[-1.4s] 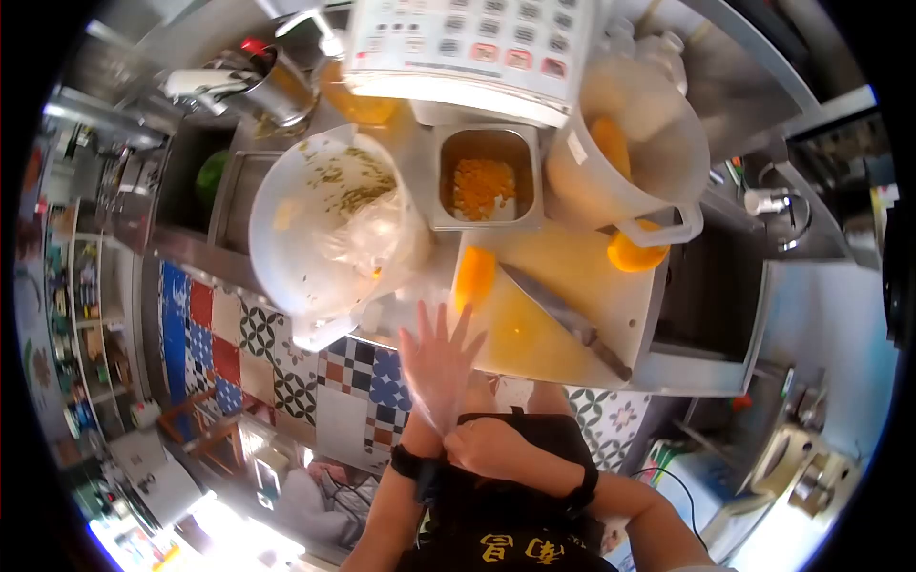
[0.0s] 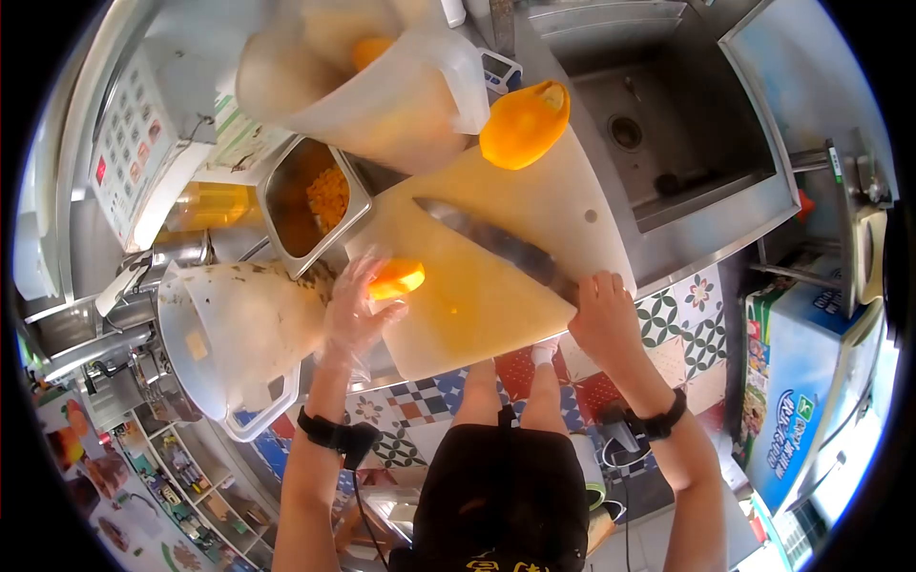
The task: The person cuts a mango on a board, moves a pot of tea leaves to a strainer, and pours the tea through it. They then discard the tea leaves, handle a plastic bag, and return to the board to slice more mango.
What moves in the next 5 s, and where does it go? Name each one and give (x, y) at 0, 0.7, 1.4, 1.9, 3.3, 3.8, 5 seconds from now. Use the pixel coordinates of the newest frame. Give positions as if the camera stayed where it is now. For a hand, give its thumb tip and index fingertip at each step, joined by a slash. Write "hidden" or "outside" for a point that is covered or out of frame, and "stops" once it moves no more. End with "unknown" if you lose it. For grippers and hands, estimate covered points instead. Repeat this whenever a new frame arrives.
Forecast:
large kitchen knife: (515, 253) (588, 307) (554, 336) (554, 339) (501, 350) (471, 356) (531, 409)
small mango piece: (395, 279) (509, 307) (514, 309) (505, 308) (504, 302) (501, 304) (502, 311)
left hand: (398, 305)/(384, 262) (508, 320)/(515, 295) (516, 321)/(527, 299) (508, 322)/(512, 294) (498, 322)/(495, 271) (495, 323)/(495, 276) (503, 311)/(512, 292)
right hand: (586, 309)/(588, 289) (586, 379)/(583, 374) (574, 393)/(576, 397) (572, 397)/(572, 398) (507, 399)/(508, 396) (467, 391)/(478, 396) (543, 463)/(561, 464)

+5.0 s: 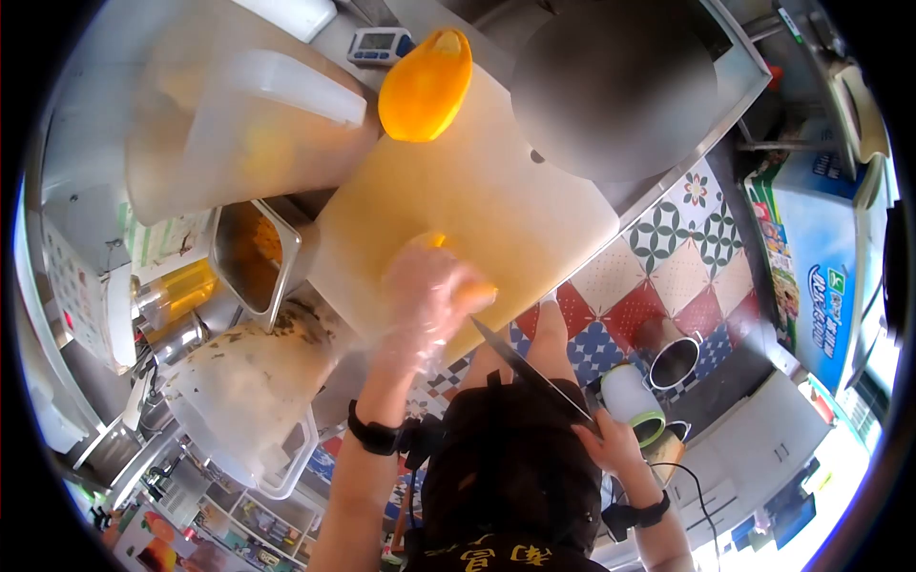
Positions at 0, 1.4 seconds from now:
large kitchen knife: (541, 383) (542, 296)
small mango piece: (471, 295) (183, 390)
thin strip of mango peel: (438, 242) (178, 472)
left hand: (472, 294)/(473, 271) (185, 522)/(181, 493)
right hand: (576, 430)/(596, 424) (587, 371)/(600, 373)

